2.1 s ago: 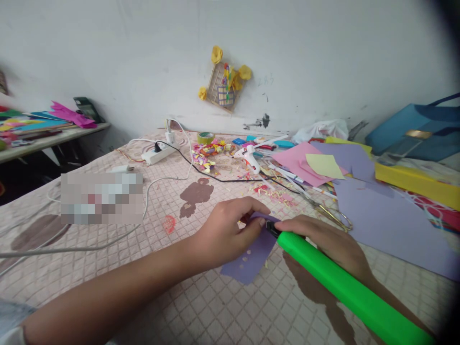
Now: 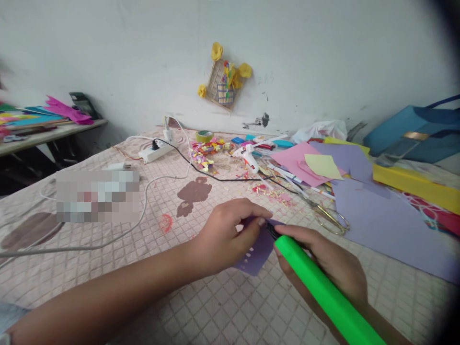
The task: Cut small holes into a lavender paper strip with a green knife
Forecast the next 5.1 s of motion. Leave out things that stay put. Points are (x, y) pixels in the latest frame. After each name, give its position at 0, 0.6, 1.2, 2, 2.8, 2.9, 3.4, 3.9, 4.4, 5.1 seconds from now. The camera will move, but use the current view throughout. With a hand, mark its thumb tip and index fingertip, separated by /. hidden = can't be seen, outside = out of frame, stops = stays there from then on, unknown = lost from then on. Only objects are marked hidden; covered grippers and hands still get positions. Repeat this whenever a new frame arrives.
lavender paper strip with holes: (258, 252) (255, 250) (254, 254) (242, 255) (239, 242) (239, 242) (241, 242) (243, 243) (244, 241) (216, 255)
green utility knife: (325, 289) (337, 281) (319, 288) (324, 295) (325, 289) (325, 288) (325, 289) (325, 289) (324, 290) (321, 296)
left hand: (261, 221)/(273, 222) (257, 222)/(267, 221) (259, 218)/(265, 218) (259, 218)/(270, 217) (266, 227)/(272, 228) (266, 225)/(272, 226) (267, 224)/(275, 226) (266, 224)/(271, 224) (258, 222)/(266, 226) (239, 238)/(247, 243)
right hand: (281, 251)/(273, 232) (278, 243)/(276, 226) (272, 244)/(273, 228) (274, 254)/(263, 239) (274, 254)/(267, 231) (274, 253)/(267, 231) (274, 249)/(267, 230) (277, 250)/(268, 230) (276, 254)/(265, 233) (270, 261)/(250, 252)

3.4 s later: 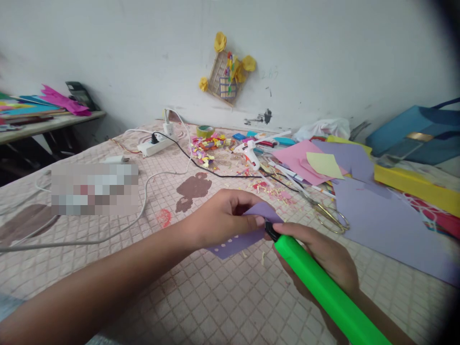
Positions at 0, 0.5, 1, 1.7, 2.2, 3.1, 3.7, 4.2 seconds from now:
lavender paper strip with holes: (242, 239) (244, 240) (245, 238) (215, 252) (217, 253) (206, 268) (208, 265) (232, 255)
green utility knife: (327, 288) (328, 289) (326, 290) (322, 295) (325, 290) (315, 296) (302, 299) (327, 279)
left hand: (269, 221)/(277, 223) (269, 221)/(273, 221) (260, 220)/(268, 223) (240, 235)/(247, 241) (239, 241)/(256, 243) (241, 254)/(251, 256) (240, 243)/(252, 249) (244, 232)/(249, 230)
right hand: (275, 247)/(269, 227) (278, 248)/(270, 227) (277, 252)/(267, 230) (271, 258)/(250, 249) (266, 259)/(250, 253) (266, 268)/(247, 265) (269, 269)/(250, 263) (276, 243)/(273, 223)

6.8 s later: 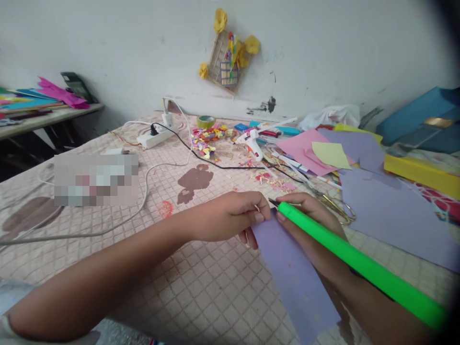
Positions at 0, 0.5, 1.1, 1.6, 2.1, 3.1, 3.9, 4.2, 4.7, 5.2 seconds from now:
lavender paper strip with holes: (293, 274) (299, 276) (283, 249) (289, 203) (302, 204) (307, 205) (295, 202) (295, 201) (288, 203) (286, 204)
green utility knife: (354, 259) (360, 254) (334, 279) (311, 279) (311, 273) (326, 273) (340, 272) (342, 272) (332, 274) (326, 273)
left hand: (267, 215)/(268, 223) (268, 220)/(270, 226) (261, 212)/(272, 208) (255, 200)/(261, 198) (267, 211)/(269, 206) (268, 211)/(271, 207) (268, 209)/(275, 206) stops
right hand: (277, 213)/(277, 203) (275, 213)/(273, 207) (289, 228)/(279, 215) (299, 244)/(289, 216) (284, 242)/(270, 214) (281, 230)/(268, 212) (282, 235)/(275, 213) (282, 234)/(276, 212) (287, 236)/(273, 214) (283, 235)/(269, 216)

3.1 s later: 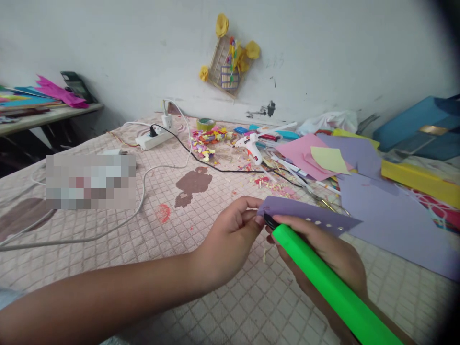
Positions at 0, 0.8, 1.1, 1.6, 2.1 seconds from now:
lavender paper strip with holes: (308, 213) (296, 209) (296, 208) (289, 210) (287, 211)
green utility knife: (328, 284) (343, 283) (344, 283) (334, 285) (328, 283)
right hand: (281, 237)/(268, 218) (282, 243)/(275, 219) (282, 241)/(276, 218) (287, 244)/(273, 221) (283, 242)/(269, 222)

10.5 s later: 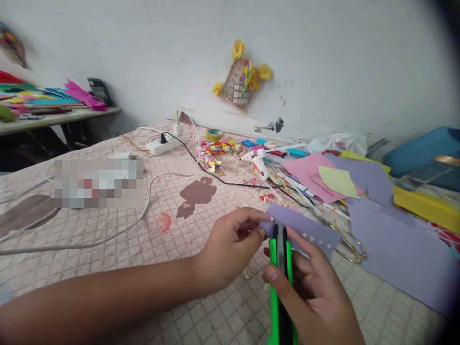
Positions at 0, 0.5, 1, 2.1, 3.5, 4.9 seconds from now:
lavender paper strip with holes: (301, 230) (303, 229) (304, 229) (285, 223) (279, 219) (269, 246)
green utility knife: (282, 289) (279, 292) (278, 294) (281, 297) (275, 296) (318, 284)
left hand: (267, 232)/(271, 221) (265, 229)/(269, 229) (264, 226)/(265, 226) (260, 225)/(264, 223) (255, 211)/(256, 212) (246, 225)/(252, 227)
right hand: (273, 262)/(283, 231) (266, 264)/(276, 227) (267, 259)/(274, 228) (266, 262)/(270, 228) (258, 255)/(263, 227) (329, 243)/(311, 224)

